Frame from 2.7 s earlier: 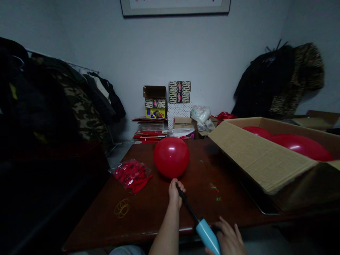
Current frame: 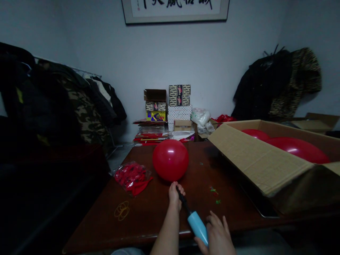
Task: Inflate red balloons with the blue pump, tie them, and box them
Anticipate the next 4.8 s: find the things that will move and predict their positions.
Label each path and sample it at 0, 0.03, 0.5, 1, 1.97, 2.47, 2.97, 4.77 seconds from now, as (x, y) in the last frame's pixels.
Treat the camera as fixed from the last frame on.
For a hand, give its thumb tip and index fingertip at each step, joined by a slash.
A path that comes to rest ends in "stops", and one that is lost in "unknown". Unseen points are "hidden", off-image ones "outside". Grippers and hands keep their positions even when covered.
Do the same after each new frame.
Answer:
blue hand pump: (197, 225) (199, 228) (201, 232) (204, 236) (192, 215) (199, 226) (206, 237) (200, 233)

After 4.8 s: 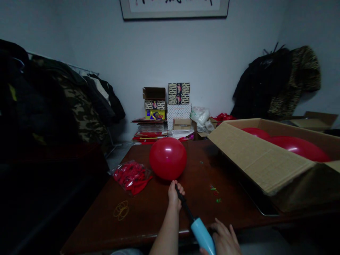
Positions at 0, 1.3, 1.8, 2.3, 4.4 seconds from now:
right hand: (203, 246)/(209, 237) (212, 251)/(215, 243) unknown

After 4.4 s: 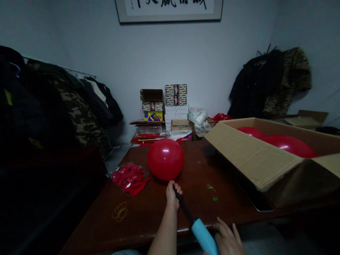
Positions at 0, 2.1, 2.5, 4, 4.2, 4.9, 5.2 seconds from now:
blue hand pump: hidden hidden (190, 213) (201, 233) (195, 224) (188, 211) (189, 213)

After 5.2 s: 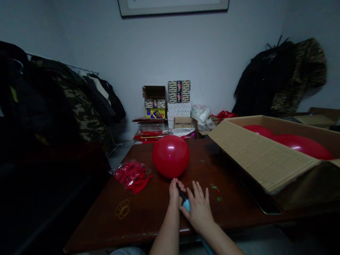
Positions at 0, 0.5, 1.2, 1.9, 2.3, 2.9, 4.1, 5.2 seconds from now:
inflated red balloon: (171, 157) (171, 157) (160, 158) (171, 151) (186, 147) (194, 158) (185, 166) (187, 164)
blue hand pump: (193, 215) (194, 217) (200, 220) (218, 207) stops
left hand: (176, 177)/(177, 182) (178, 179)/(177, 183) (167, 180)/(168, 182) (172, 177)/(175, 174) (175, 180)/(179, 174) (180, 182)/(183, 182) (190, 186)/(192, 184) (190, 184)/(192, 183)
right hand: (182, 206)/(188, 190) (184, 206)/(187, 197) (187, 197)/(191, 192) (177, 187)/(169, 179) (179, 180)/(174, 176) (185, 180)/(183, 179) (225, 193)/(224, 196) (214, 181)/(214, 185)

